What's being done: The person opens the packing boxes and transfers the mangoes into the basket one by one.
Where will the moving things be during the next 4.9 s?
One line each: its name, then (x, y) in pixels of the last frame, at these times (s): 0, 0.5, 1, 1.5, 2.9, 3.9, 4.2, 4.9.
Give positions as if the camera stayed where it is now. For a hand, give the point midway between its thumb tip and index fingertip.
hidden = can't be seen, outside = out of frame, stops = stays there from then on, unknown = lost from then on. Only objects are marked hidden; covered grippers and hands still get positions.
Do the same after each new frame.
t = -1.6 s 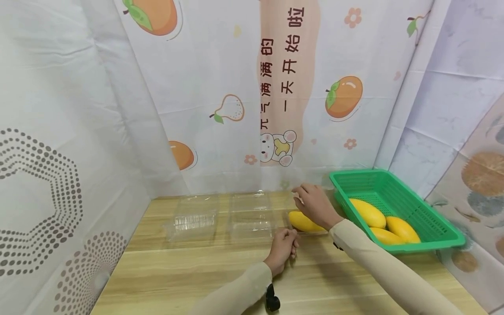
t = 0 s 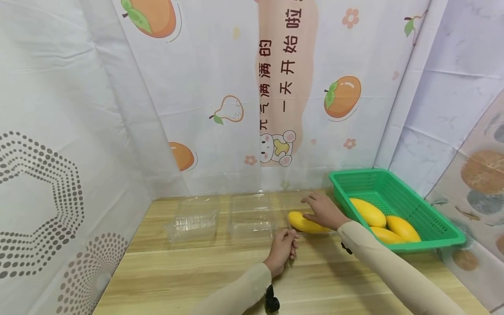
yellow mango: (306, 222) (306, 222) (307, 221) (308, 221) (308, 218) (313, 207) (315, 205) (324, 201)
right hand: (302, 211) (311, 214) (313, 222) (314, 224) (314, 221) (321, 210) (323, 209) (333, 205)

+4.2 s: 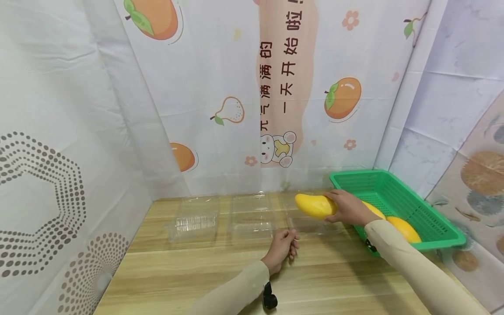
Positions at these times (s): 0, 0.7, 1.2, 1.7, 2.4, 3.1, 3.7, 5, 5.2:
yellow mango: (316, 206) (324, 202) (333, 198) (343, 197) (356, 197) (372, 200) (383, 203) (398, 208) (396, 208)
right hand: (324, 210) (333, 205) (340, 204) (350, 202) (363, 203) (380, 206) (391, 210) (406, 213) (407, 211)

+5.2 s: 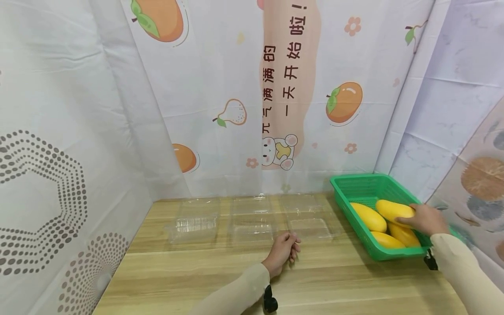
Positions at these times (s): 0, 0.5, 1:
yellow mango: (396, 213) (398, 212) (383, 206)

